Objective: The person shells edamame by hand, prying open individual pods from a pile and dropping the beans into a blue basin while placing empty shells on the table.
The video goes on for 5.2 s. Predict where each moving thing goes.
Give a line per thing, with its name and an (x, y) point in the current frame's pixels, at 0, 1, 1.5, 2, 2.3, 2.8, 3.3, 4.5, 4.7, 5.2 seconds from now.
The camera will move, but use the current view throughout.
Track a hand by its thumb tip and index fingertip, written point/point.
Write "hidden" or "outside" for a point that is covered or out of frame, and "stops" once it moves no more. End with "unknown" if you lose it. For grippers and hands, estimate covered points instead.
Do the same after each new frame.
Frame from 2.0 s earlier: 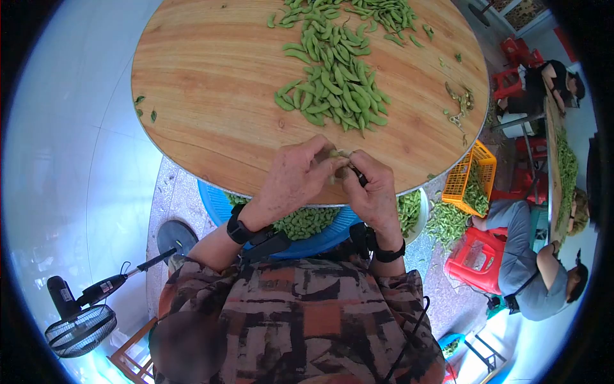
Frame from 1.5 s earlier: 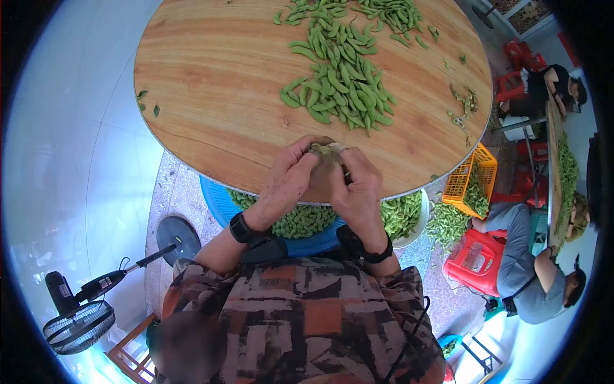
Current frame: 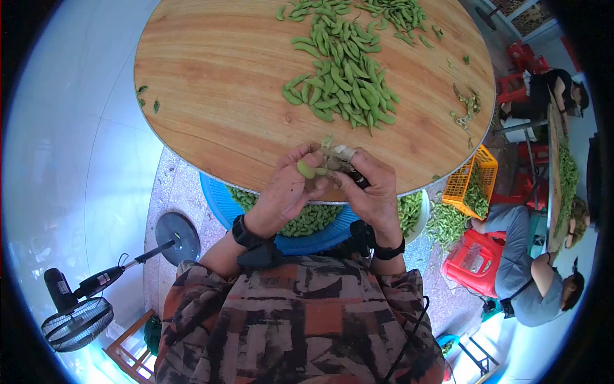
green edamame pod: (311, 170) (389, 209) hidden hidden hidden hidden hidden hidden hidden hidden
green edamame pod: (320, 114) (320, 114) (319, 108) (337, 145) (337, 150) (332, 157) (324, 156) hidden hidden hidden
green edamame pod: hidden hidden hidden (339, 123) (339, 123) (339, 123) (339, 123) (339, 123) (343, 126) (346, 140)
left hand: (319, 150)/(327, 150) (321, 216)/(334, 215) (307, 118)/(319, 106) (326, 156)/(326, 149) (322, 156)/(323, 152) (328, 170)/(326, 159) (317, 155)/(320, 165) (320, 160)/(332, 152) (325, 122)/(343, 115) (332, 149)/(333, 137)
right hand: (338, 175)/(335, 153) (412, 196)/(409, 180) (400, 174)/(393, 161) (345, 158)/(336, 146) (348, 157)/(335, 147) (343, 163)/(334, 155) (334, 162)/(329, 156) (429, 213)/(423, 210) (434, 193)/(431, 193) (355, 150)/(347, 138)

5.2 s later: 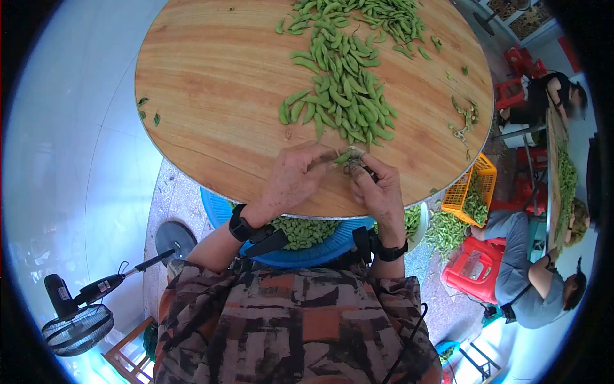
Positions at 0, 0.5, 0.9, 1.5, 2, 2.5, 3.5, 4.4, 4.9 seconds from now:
green edamame pod: (344, 157) (346, 180) (339, 168) (335, 171) (337, 169) (375, 201) hidden hidden hidden
green edamame pod: (319, 126) (319, 126) (319, 126) (319, 126) (319, 126) (319, 126) (327, 166) stops
left hand: (331, 166)/(332, 155) (331, 179)/(337, 179) (326, 178)/(327, 166) (330, 166)/(339, 169) (330, 175)/(337, 169) (323, 203)/(336, 205) (317, 175)/(319, 168) (319, 162)/(332, 153) (317, 166)/(332, 152)
right hand: (354, 168)/(345, 156) (356, 179)/(345, 167) (347, 181)/(342, 175) (343, 179)/(342, 165) (348, 175)/(347, 161) (388, 201)/(382, 187) (341, 173)/(331, 162) (340, 172)/(338, 160) (341, 176)/(338, 164)

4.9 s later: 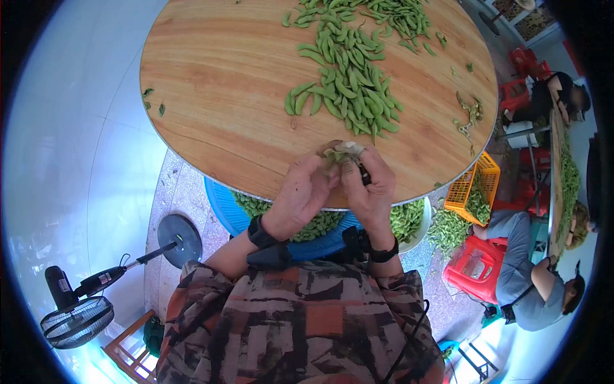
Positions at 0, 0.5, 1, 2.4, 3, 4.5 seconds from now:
green edamame pod: (316, 104) (315, 103) (325, 134) (328, 151) (329, 158) (333, 151)
left hand: (323, 155)/(338, 142) (314, 122)/(316, 111) (313, 149)/(312, 134) (316, 145)/(329, 143) (324, 152)/(333, 148) (322, 163)/(335, 151)
right hand: (347, 165)/(344, 153) (430, 196)/(424, 183) (351, 155)/(345, 144) (352, 162)/(356, 145) (340, 175)/(339, 157) (346, 163)/(346, 145)

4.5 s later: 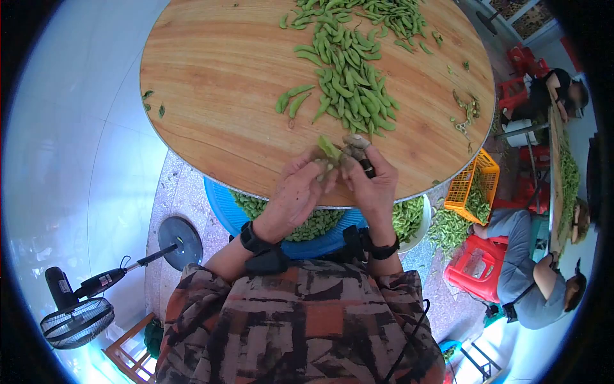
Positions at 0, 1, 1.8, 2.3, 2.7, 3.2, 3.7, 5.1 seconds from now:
green edamame pod: (321, 109) (338, 150) (344, 161) (342, 160) (341, 168) (339, 168) (343, 168) (328, 166)
left hand: (319, 161)/(332, 149) (325, 164)/(325, 156) (329, 171)/(331, 160) (329, 172)/(331, 165) (336, 179)/(336, 169) (338, 180)/(339, 172) (330, 173)/(333, 164) (318, 163)/(329, 167)
right hand: (343, 161)/(342, 143) (347, 156)/(339, 148) (352, 163)/(343, 161) (350, 169)/(339, 166) (360, 174)/(347, 164) (351, 179)/(344, 163) (357, 172)/(343, 161) (336, 181)/(336, 164)

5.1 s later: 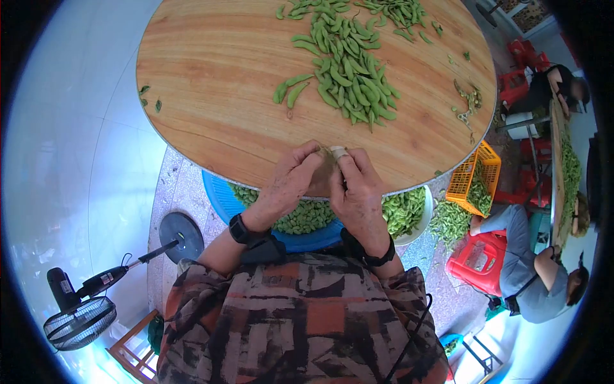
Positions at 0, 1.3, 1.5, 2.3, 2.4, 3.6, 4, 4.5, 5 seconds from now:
green edamame pod: (328, 156) (327, 164) (330, 170) (328, 170) (328, 170) hidden hidden hidden hidden
green edamame pod: (296, 93) (296, 93) (296, 93) (296, 93) (296, 93) (296, 93) (296, 100) (334, 149) (330, 166)
green edamame pod: (327, 97) (327, 97) (327, 97) (327, 97) (327, 97) (327, 97) (314, 102) (319, 113) (319, 113)
left hand: (318, 153)/(329, 158) (330, 173)/(337, 158) (330, 172)/(340, 166) (330, 168)/(343, 164) (330, 168)/(342, 166) (292, 128)/(291, 113) (300, 108)/(295, 94) (319, 156)/(316, 155) (310, 165)/(320, 171)
right hand: (336, 171)/(336, 154) (332, 169)/(334, 144) (335, 165)/(338, 141) (337, 161)/(339, 140) (336, 163)/(338, 141) (439, 185)/(439, 177) (369, 155)/(365, 141) (342, 158)/(330, 156) (345, 170)/(333, 172)

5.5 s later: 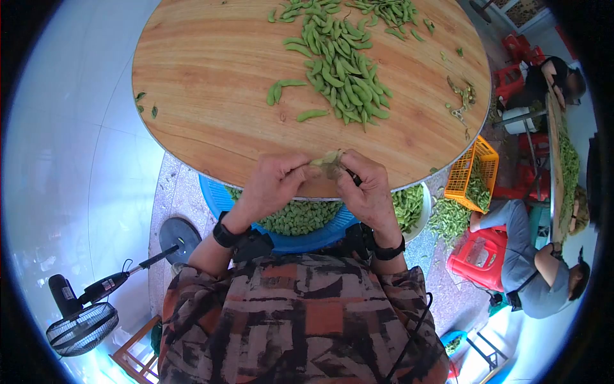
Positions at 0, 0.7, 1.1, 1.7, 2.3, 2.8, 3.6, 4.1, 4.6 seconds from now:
green edamame pod: (325, 160) (323, 168) (326, 169) (339, 171) hidden hidden hidden hidden hidden
green edamame pod: (312, 114) (312, 114) (312, 114) (312, 114) (312, 114) (329, 144) (330, 162) (323, 163) (326, 154)
left hand: (313, 173)/(311, 168) (320, 164)/(329, 173) (315, 171)/(329, 165) (319, 168)/(336, 169) (309, 153)/(312, 140) (319, 151)/(319, 153) (318, 163)/(329, 172) (314, 158)/(322, 177) (313, 163)/(316, 159)
right hand: (339, 171)/(332, 163) (330, 164)/(329, 146) (337, 159)/(338, 141) (351, 158)/(353, 141) (428, 187)/(428, 182) (354, 158)/(346, 146) (344, 163)/(331, 156) (336, 170)/(328, 158) (335, 164)/(330, 154)

